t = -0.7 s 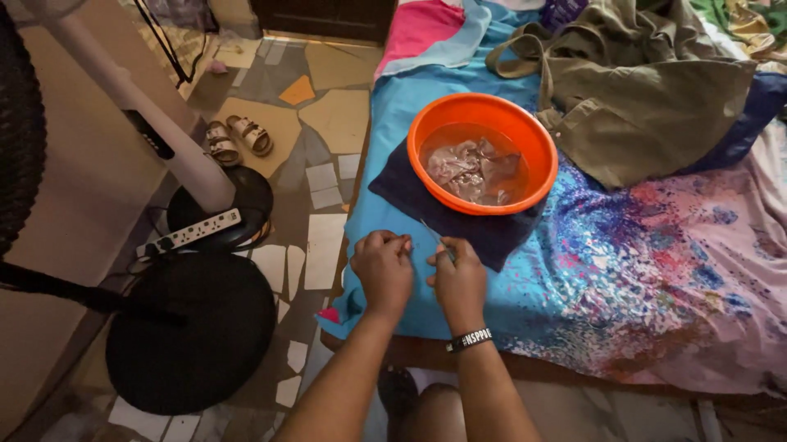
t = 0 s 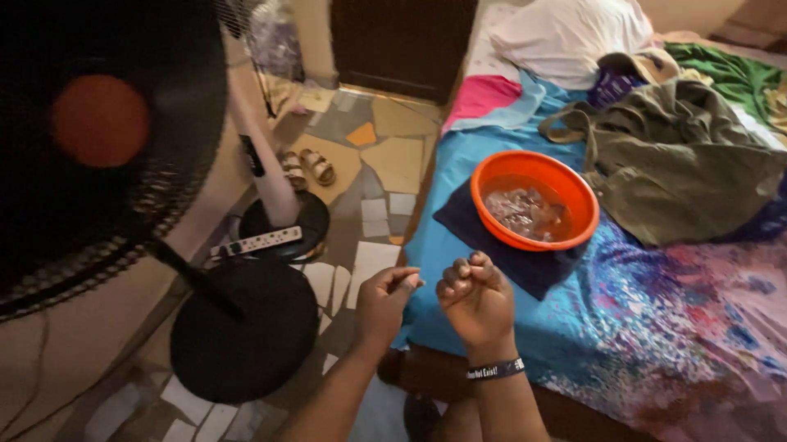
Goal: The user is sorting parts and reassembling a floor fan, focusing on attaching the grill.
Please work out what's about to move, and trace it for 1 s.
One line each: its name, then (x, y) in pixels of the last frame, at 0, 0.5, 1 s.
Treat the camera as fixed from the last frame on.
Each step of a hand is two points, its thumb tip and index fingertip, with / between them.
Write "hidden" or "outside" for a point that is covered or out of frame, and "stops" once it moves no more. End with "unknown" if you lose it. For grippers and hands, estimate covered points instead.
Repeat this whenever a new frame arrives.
small thin screwdriver: (482, 287) (469, 314) hidden
small metal screw: (419, 281) (331, 284) (224, 313)
left hand: (412, 277)/(416, 270) (308, 293)/(311, 277) (210, 327)/(214, 311)
right hand: (479, 269)/(480, 264) (353, 278)/(353, 273) (249, 304)/(254, 293)

